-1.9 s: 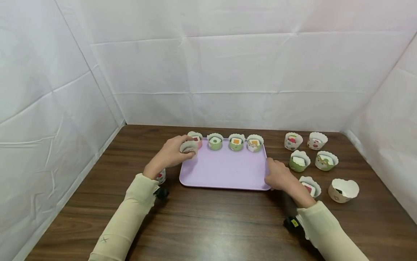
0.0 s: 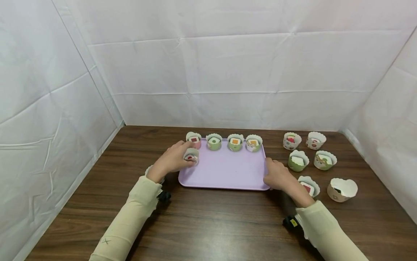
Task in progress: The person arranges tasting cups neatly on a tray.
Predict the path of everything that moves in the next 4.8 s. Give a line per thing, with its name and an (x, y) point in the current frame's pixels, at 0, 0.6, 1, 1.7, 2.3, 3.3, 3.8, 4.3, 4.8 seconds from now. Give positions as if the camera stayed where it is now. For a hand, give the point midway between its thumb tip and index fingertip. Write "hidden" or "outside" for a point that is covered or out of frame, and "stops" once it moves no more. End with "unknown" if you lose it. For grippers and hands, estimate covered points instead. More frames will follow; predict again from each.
white paper cup with red-square sushi: (149, 170) (149, 170) (149, 170) (149, 170) (149, 170) (157, 173) (158, 163) (164, 151) (172, 146)
left hand: (198, 153) (194, 145) (185, 141) (168, 154) (161, 169) (163, 173) (165, 161) (171, 150) (180, 142)

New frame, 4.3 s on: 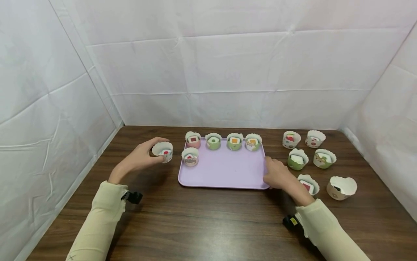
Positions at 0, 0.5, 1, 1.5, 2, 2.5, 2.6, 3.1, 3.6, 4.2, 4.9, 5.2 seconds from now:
white paper cup with red-square sushi: (163, 152) (171, 146) (181, 142) (196, 143) (209, 148) (214, 153) (214, 154) stops
left hand: (171, 149) (179, 142) (189, 139) (203, 139) (215, 146) (216, 151) (216, 152) (216, 154) (216, 154) (211, 149) (187, 152) (188, 159)

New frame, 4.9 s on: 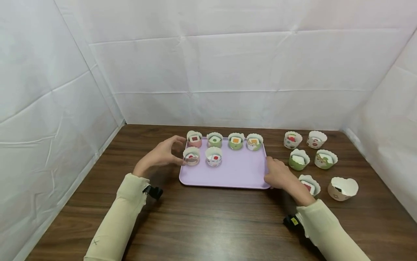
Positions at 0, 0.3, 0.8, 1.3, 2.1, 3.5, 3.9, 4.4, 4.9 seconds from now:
beige paper cup with black-wrapped sushi: (343, 188) (343, 188) (343, 188) (343, 188) (343, 188) (343, 188) (341, 187) (341, 185) (343, 178)
left hand: (188, 151) (189, 158) (189, 162) stops
right hand: (267, 165) (267, 165) (267, 165) (267, 165) (288, 146) (335, 182) (334, 184) (336, 182) (338, 172)

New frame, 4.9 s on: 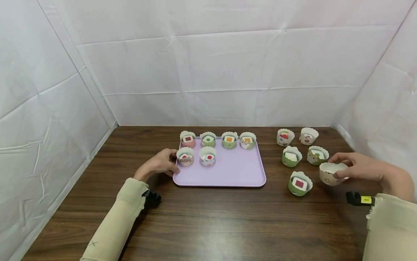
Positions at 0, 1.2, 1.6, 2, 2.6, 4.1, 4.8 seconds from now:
beige paper cup with black-wrapped sushi: (333, 173) (298, 145) (282, 144) (266, 145) (248, 149) (232, 154) (232, 155)
right hand: (329, 168) (294, 142) (280, 141) (265, 143) (248, 148) (231, 152) (233, 153)

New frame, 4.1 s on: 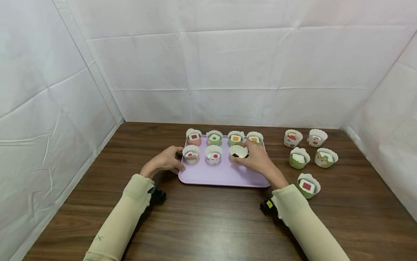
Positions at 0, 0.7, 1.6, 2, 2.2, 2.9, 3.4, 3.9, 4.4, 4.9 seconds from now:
right hand: (237, 152) (239, 153) (263, 152) (288, 161) (296, 167) (304, 183) (305, 184) (305, 184) (305, 183) (303, 178)

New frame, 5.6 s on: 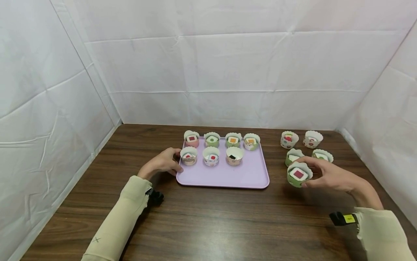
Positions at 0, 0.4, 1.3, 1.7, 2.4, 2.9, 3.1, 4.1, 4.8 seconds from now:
green paper cup with red-square sushi: (299, 175) (296, 171) (278, 161) (270, 153) (258, 150) (257, 152) (256, 153) (255, 156) (255, 157)
right hand: (296, 173) (293, 170) (276, 161) (267, 153) (256, 150) (256, 151) stops

